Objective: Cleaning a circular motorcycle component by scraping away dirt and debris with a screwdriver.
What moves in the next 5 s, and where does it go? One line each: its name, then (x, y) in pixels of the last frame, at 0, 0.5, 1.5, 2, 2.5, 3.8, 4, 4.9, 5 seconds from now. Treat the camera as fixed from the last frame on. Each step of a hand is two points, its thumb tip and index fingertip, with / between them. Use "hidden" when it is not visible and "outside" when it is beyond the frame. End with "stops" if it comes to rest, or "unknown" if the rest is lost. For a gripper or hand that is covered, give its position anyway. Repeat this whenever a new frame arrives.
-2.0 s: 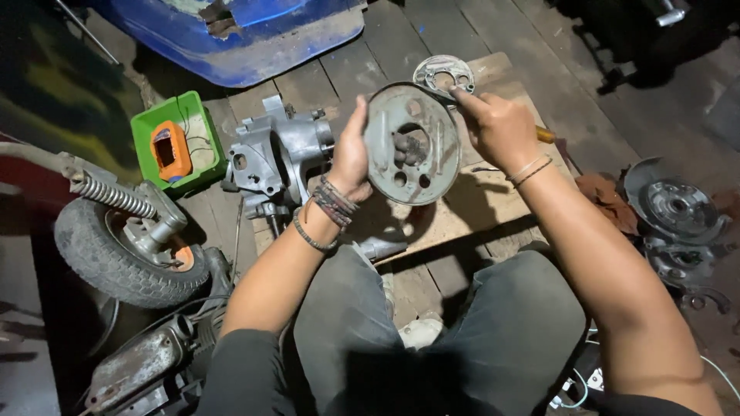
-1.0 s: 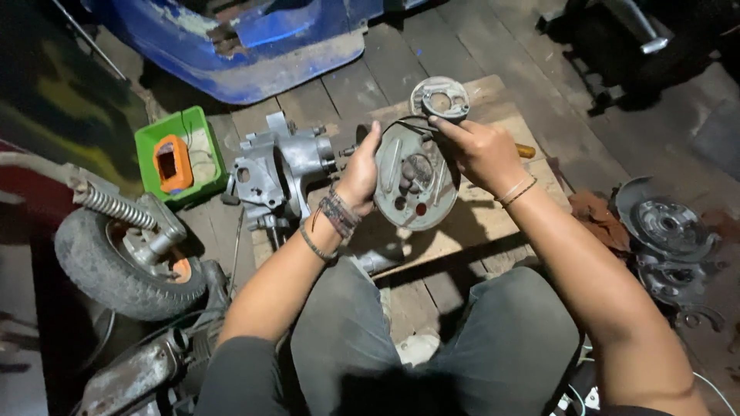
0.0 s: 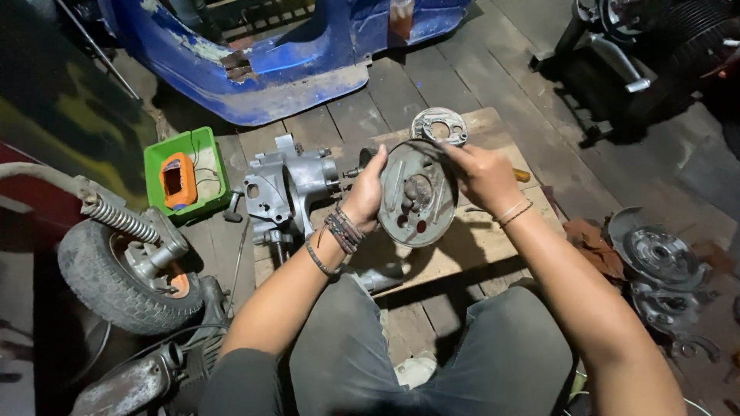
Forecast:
round grey metal brake backing plate: (417, 193) (412, 186) (412, 187) (414, 187) (411, 186) (405, 184) (402, 180) stops
long screwdriver with amber handle: (468, 157) (476, 155) (473, 156) (467, 159) (469, 156) (454, 154) (464, 153) (456, 151) (463, 149)
left hand: (386, 130)/(419, 166) (372, 121)/(411, 160) (372, 135)/(409, 176) (376, 129)/(410, 166) (372, 132)/(408, 168) (371, 145)/(386, 146) (372, 138)/(402, 164) (368, 140)/(383, 142) (367, 139)/(382, 141)
right hand: (454, 165)/(444, 149) (460, 158)/(457, 145) (458, 162)/(449, 144) (451, 169)/(440, 150) (456, 159)/(449, 146) (445, 159)/(437, 145) (448, 151)/(441, 141) (444, 152)/(436, 143) (452, 148)/(445, 137)

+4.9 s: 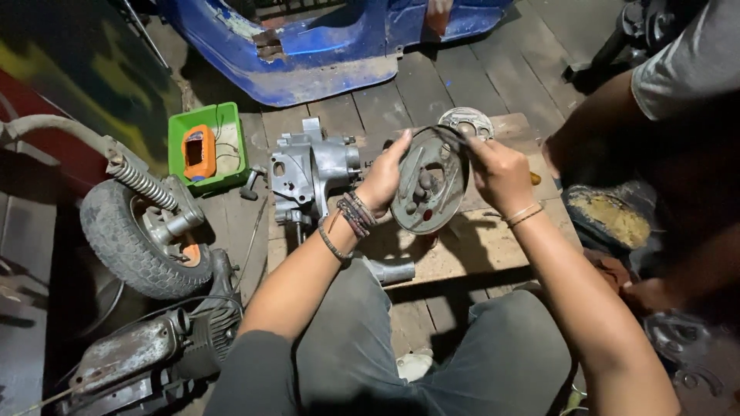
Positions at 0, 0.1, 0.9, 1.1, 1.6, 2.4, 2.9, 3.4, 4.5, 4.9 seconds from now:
round grey metal brake backing plate: (430, 179) (428, 174) (339, 152) (304, 138) (203, 152) (246, 168) (253, 155) (264, 171) (236, 152) (285, 168)
long screwdriver with amber handle: (486, 154) (493, 152) (417, 104) (376, 98) (282, 84) (289, 113) (314, 105) (311, 97) (299, 80) (334, 96)
left hand: (397, 133)/(411, 137) (396, 132)/(409, 136) (286, 98)/(334, 107) (250, 110)/(278, 104) (131, 92)/(185, 101) (179, 127)/(205, 129) (189, 118)/(227, 128) (187, 133)/(208, 141) (157, 129)/(177, 129) (222, 135)/(239, 138)
right hand: (472, 154)/(465, 144) (481, 150)/(476, 138) (402, 93)/(386, 78) unknown

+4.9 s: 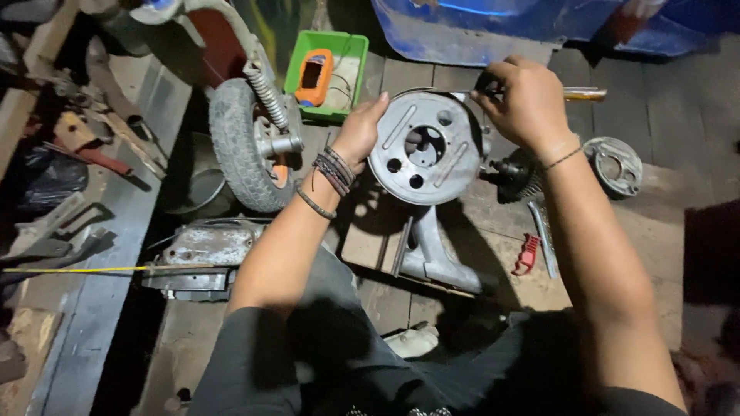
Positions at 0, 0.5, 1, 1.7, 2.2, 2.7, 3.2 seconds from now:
round grey metal brake backing plate: (425, 147) (419, 153) (416, 156) (414, 160) stops
long screwdriver with amber handle: (518, 94) (515, 95) (485, 108) (494, 108) (495, 107) (519, 104) (520, 106)
left hand: (387, 92)/(391, 97) (404, 116)/(388, 109) (405, 119)/(386, 114) (401, 121)/(383, 116) (401, 119)/(382, 117) (400, 124)/(382, 121) (399, 123)/(380, 110)
right hand: (471, 93)/(487, 82) (471, 97)/(477, 92) (448, 113)/(450, 99) (452, 108)/(456, 102) (454, 109)/(457, 101) (468, 112)/(480, 101) (476, 106)/(480, 109)

